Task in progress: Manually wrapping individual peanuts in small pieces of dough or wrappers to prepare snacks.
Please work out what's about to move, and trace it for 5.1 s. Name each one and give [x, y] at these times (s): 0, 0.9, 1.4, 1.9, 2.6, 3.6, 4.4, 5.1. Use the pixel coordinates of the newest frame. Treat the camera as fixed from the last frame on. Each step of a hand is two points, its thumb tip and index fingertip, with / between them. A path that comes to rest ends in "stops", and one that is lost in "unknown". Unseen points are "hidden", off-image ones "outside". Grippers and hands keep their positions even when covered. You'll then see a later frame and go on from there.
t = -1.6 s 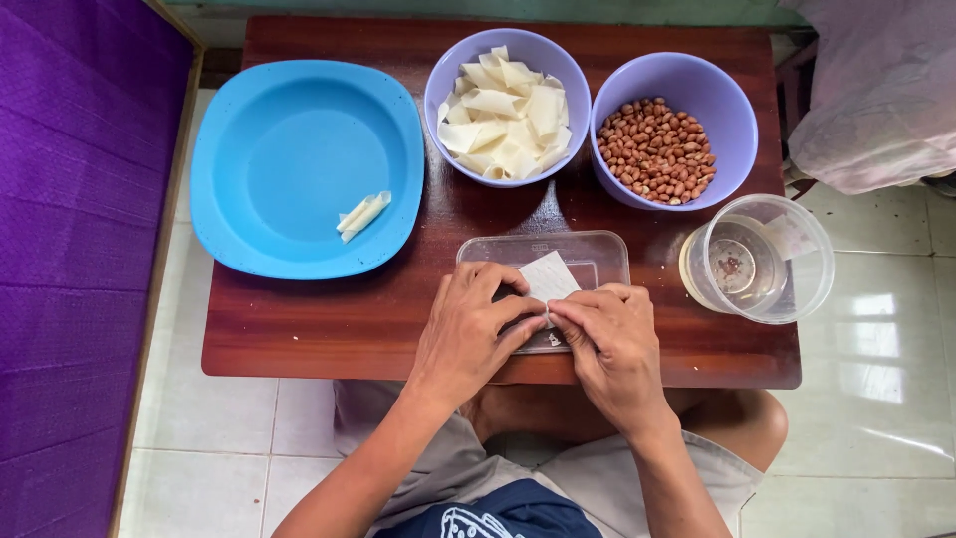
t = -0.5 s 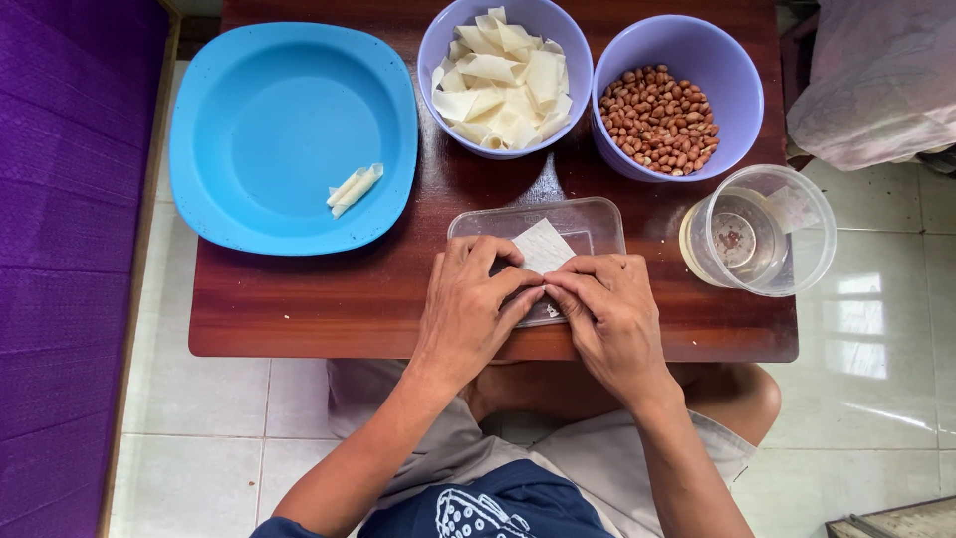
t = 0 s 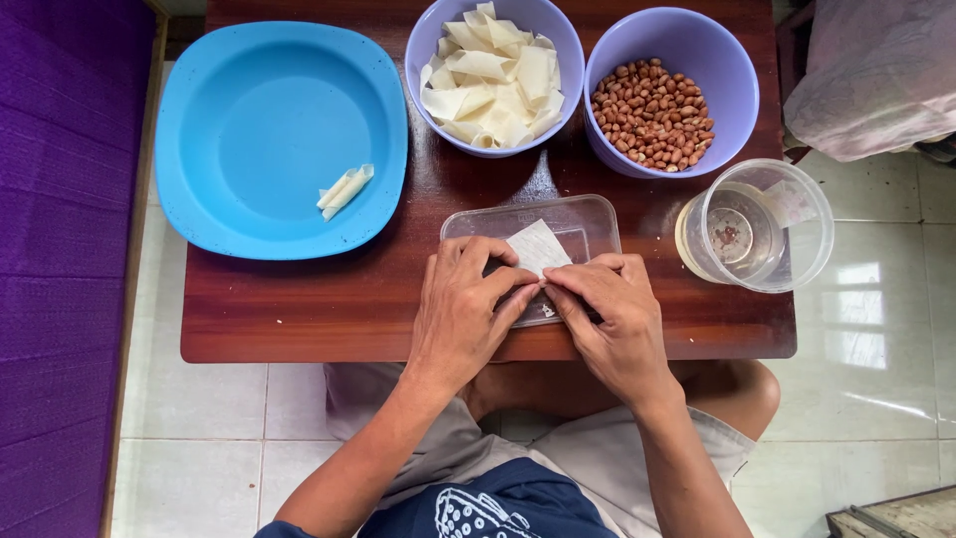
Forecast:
left hand: [535, 288]/[531, 286] [535, 285]/[535, 284] [532, 283]/[528, 273] [532, 282]/[526, 279] [532, 277]/[529, 276] [532, 269]/[533, 263] [535, 264]/[533, 259] [533, 262]/[531, 250]
right hand: [548, 286]/[541, 276] [544, 284]/[542, 279] [544, 281]/[553, 281] [547, 283]/[550, 282] [550, 273]/[550, 269] [544, 269]/[540, 266] [544, 260]/[544, 255] [543, 252]/[544, 246]

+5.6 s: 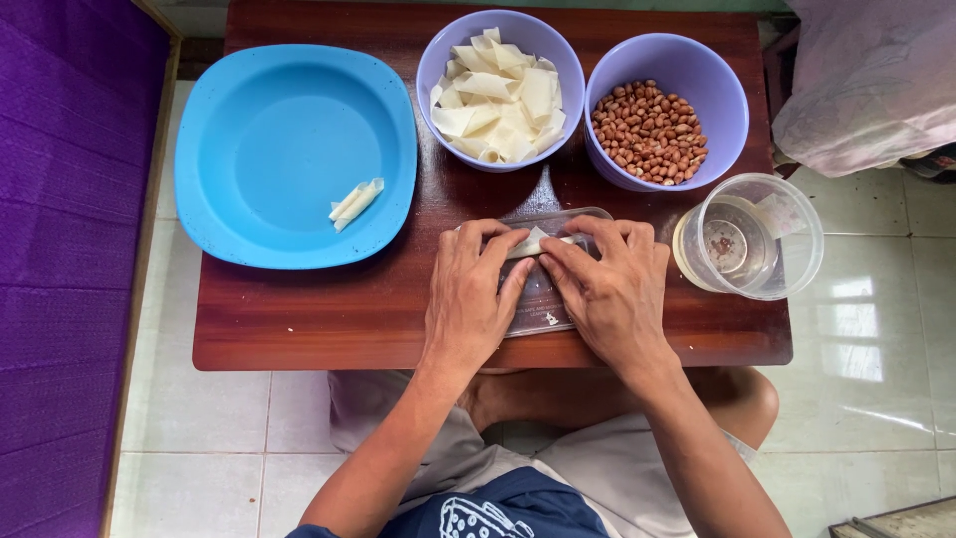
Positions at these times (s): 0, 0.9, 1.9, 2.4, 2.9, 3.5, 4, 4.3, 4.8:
white pastry wrapper: [532, 244] [562, 257] [541, 268] [538, 269] [545, 268] [555, 274] [525, 272] [526, 274] [540, 281]
left hand: [531, 262]/[527, 240] [531, 270]/[543, 242] [549, 286]/[544, 277] [549, 290]/[543, 284] [548, 289]/[547, 286] [551, 299]/[550, 297] [530, 288]/[533, 279] [530, 288]/[530, 277] [544, 303]/[543, 294]
right hand: [543, 251]/[541, 244] [575, 268]/[547, 291] [581, 274]/[559, 261] [549, 284]/[542, 271] [558, 280]/[554, 270] [535, 280]/[532, 271] [535, 298]/[517, 310] [529, 306]/[516, 308] [537, 289]/[531, 273]

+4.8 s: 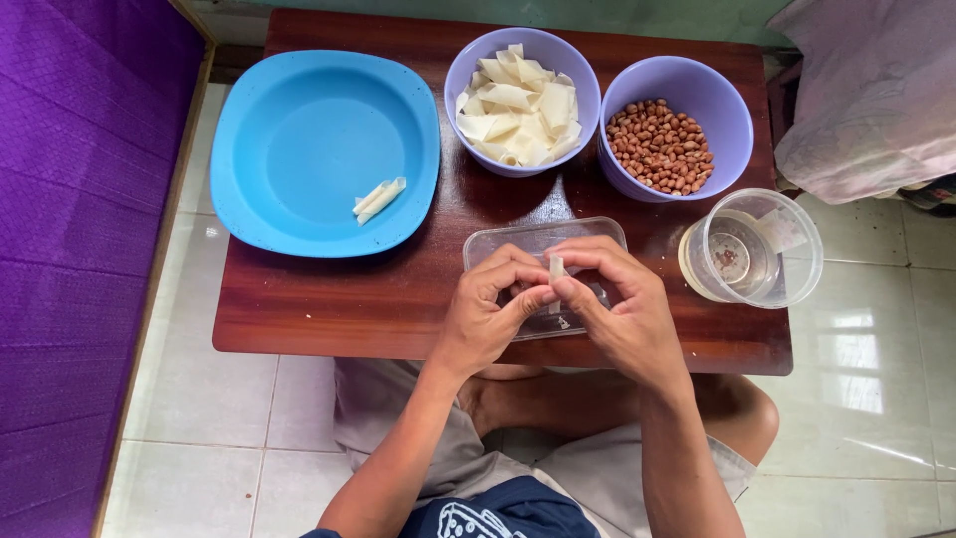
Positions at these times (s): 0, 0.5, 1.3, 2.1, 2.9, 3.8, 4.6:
white pastry wrapper: [556, 273] [564, 276] [560, 259] [555, 244] [550, 250] [551, 252] [539, 252]
left hand: [558, 294]/[558, 287] [564, 291]/[563, 286] [565, 272]/[563, 267] [555, 263]/[561, 262] [551, 267]/[562, 261] [520, 225]/[534, 213] [534, 234]/[535, 234]
right hand: [553, 279]/[548, 265] [594, 249]/[569, 260] [577, 276]/[568, 256] [564, 256]/[555, 249] [552, 266]/[560, 225] [561, 266]/[576, 241] [547, 265]/[551, 259]

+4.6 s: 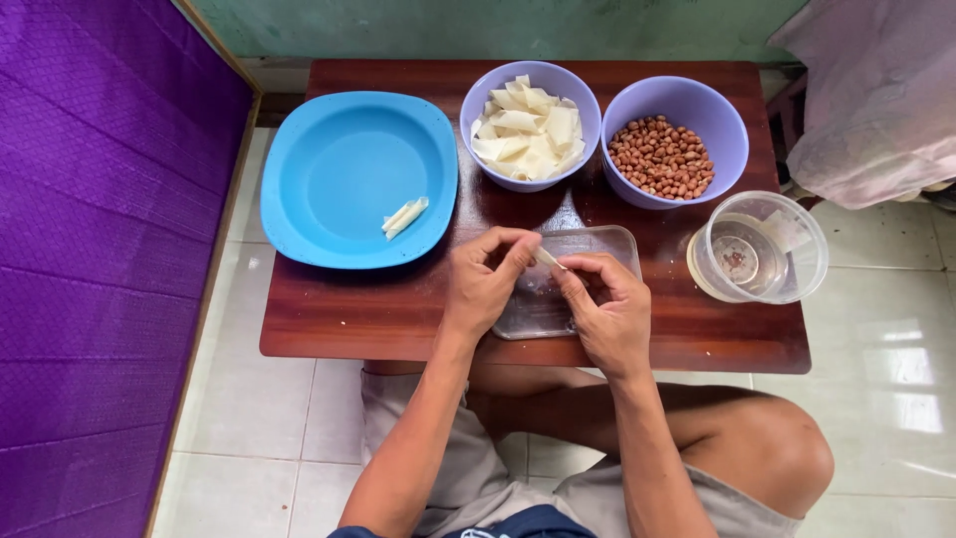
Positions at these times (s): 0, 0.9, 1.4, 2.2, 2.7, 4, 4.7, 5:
white pastry wrapper: [545, 259] [555, 251] [559, 260] [537, 255] [557, 249] [572, 253] [562, 256] [584, 243]
left hand: [540, 241]/[540, 242] [565, 274]/[563, 265] [562, 275]/[557, 268] [563, 285]/[552, 246] [565, 262]/[561, 218] [575, 270]/[578, 248] [564, 237]/[567, 225] [574, 268]/[576, 228]
right hand: [554, 271]/[557, 265] [569, 263]/[569, 257] [574, 262]/[567, 234] [552, 269]/[534, 273] [568, 267]/[557, 267] [564, 269]/[555, 269] [563, 275]/[563, 266] [576, 255]/[569, 246]

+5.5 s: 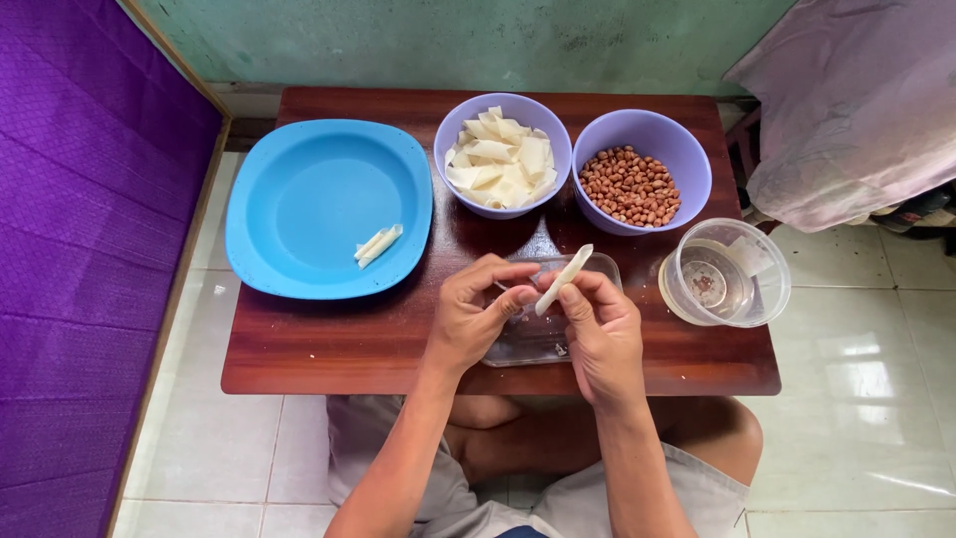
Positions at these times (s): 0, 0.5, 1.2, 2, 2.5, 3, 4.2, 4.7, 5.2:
white pastry wrapper: [563, 278] [547, 288] [556, 279] [535, 284] [539, 283] [407, 253] [354, 241] [338, 234] [342, 238]
left hand: [538, 293]/[538, 267] [540, 274]/[546, 265] [551, 297]/[556, 285] [551, 294]/[550, 290] [530, 322]/[534, 315] [352, 277]/[361, 274] [326, 246]/[325, 213] [327, 244]/[319, 213] [383, 179]/[393, 157]
right hand: [564, 285]/[554, 279] [545, 309]/[551, 300] [553, 297]/[557, 291] [540, 307]/[545, 302] [541, 299]/[535, 294] [414, 277]/[412, 265] [362, 221]/[369, 231] [357, 221]/[357, 228] [449, 161]/[432, 147]

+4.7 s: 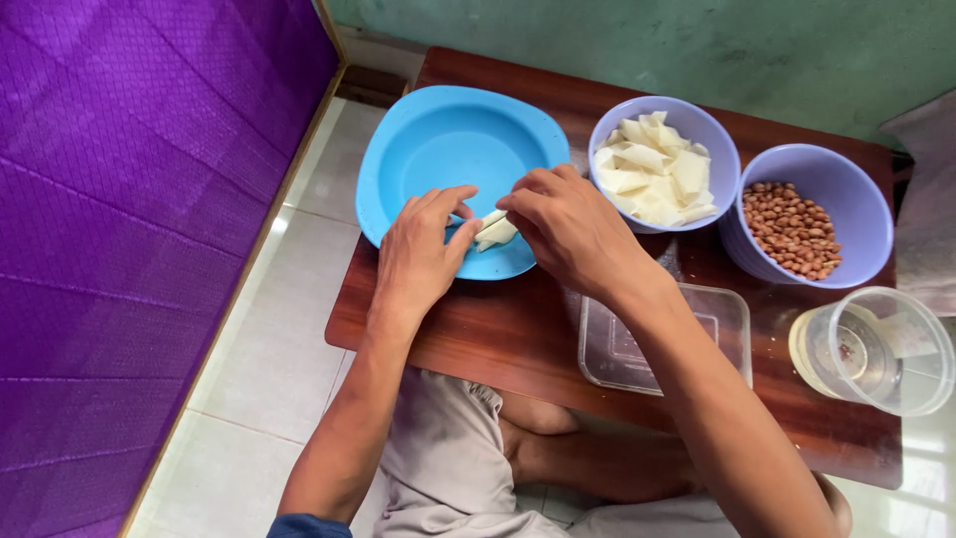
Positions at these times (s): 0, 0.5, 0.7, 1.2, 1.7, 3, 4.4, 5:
white pastry wrapper: hidden hidden hidden [686, 257] [699, 320] [688, 352] [690, 343] [691, 344]
left hand: [476, 229]/[474, 196] [570, 180]/[586, 158] [595, 171]/[617, 152] [704, 325]/[700, 212] [697, 313]/[712, 310] [697, 329]/[688, 330] [675, 341]/[699, 308] [685, 334]/[707, 308]
right hand: [520, 214]/[516, 221] [632, 174]/[618, 155] [619, 180]/[613, 170] [711, 248]/[710, 234] [717, 328]/[705, 309] [691, 335]/[686, 332] [706, 333]/[702, 331] [696, 334]/[693, 332]

